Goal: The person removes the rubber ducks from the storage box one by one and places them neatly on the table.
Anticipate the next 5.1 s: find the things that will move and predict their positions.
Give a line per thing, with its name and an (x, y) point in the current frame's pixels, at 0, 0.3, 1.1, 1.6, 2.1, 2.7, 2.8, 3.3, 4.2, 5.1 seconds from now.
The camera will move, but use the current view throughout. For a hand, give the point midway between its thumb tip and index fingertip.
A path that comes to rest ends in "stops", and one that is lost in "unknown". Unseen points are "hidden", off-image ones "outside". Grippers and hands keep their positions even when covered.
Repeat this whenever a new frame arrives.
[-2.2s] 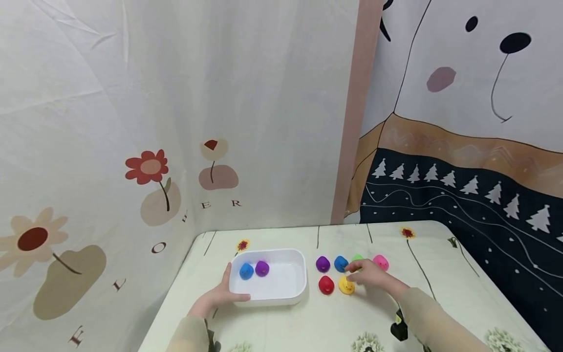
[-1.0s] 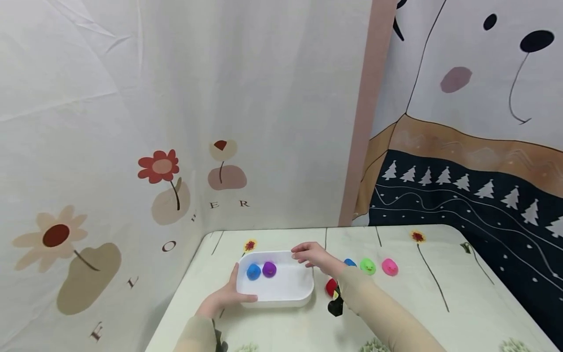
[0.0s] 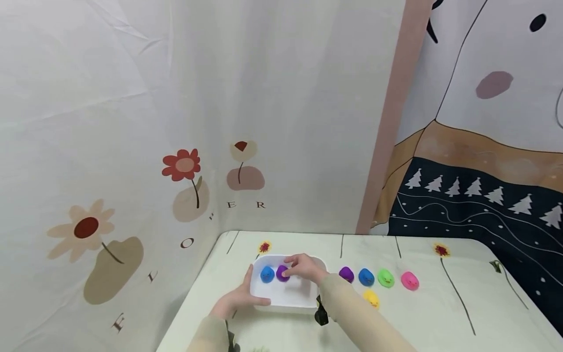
purple rubber duck: (282, 273) (282, 273) (282, 273) (282, 274) (280, 274) (283, 272) (283, 272) (287, 271) (298, 275) (315, 275)
right hand: (275, 269) (274, 272) (273, 277) (273, 277) (272, 277) (273, 275) (274, 275) (277, 273) (289, 277) (305, 276)

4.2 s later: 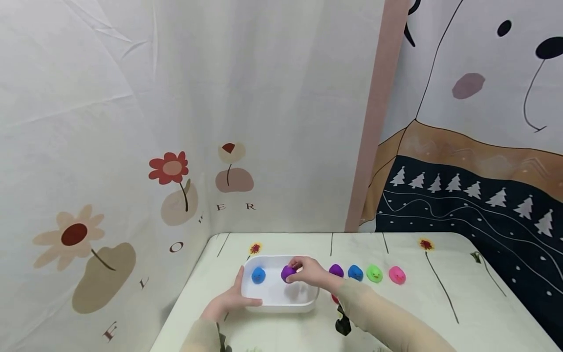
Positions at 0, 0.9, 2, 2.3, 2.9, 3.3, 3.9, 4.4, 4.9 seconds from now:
purple rubber duck: (289, 274) (305, 273) (323, 272) (329, 271) (340, 271) (351, 277) (363, 280) (373, 285) (380, 289)
right hand: (279, 277) (296, 275) (314, 274) (320, 272) (333, 272) (342, 277) (354, 280) (364, 284) (372, 288)

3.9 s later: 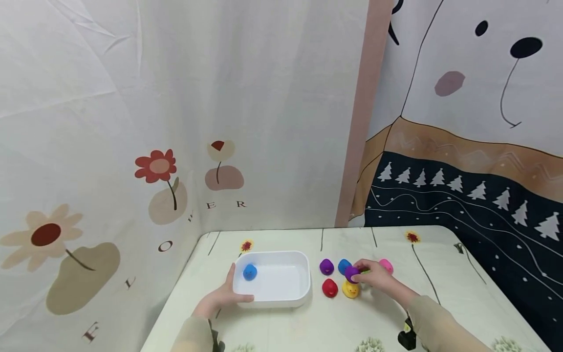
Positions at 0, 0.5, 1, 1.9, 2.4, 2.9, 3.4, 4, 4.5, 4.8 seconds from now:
purple rubber duck: (352, 274) (361, 278) (368, 281) (370, 285) stops
right hand: (344, 274) (354, 278) (361, 281) (362, 288) (363, 283) (338, 268) (303, 257) (266, 258) (251, 266) (247, 269)

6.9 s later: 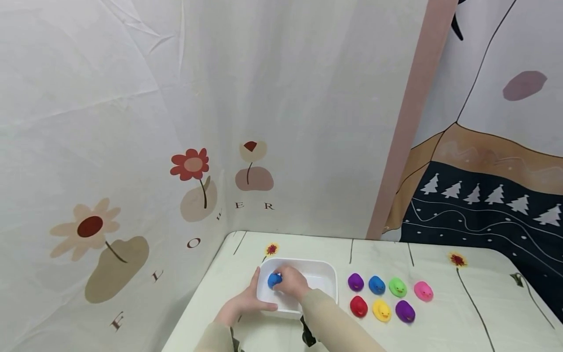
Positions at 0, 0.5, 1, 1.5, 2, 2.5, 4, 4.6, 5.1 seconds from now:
blue rubber duck: (274, 280) (278, 279) (284, 278) (293, 275) (301, 275) (310, 273) (342, 267) (362, 266) (381, 270)
right hand: (266, 284) (268, 284) (273, 281) (282, 279) (291, 278) (300, 275) (332, 268) (352, 267) (371, 270)

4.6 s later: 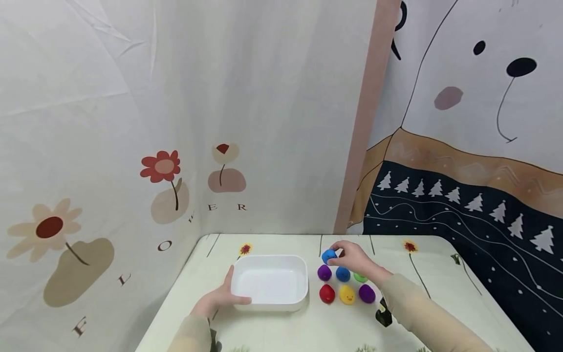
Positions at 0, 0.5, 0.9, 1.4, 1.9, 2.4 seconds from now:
blue rubber duck: (329, 256) (345, 258) (359, 263) (371, 270) (378, 280) (387, 289)
right hand: (320, 257) (337, 259) (351, 265) (364, 272) (373, 281) (380, 290)

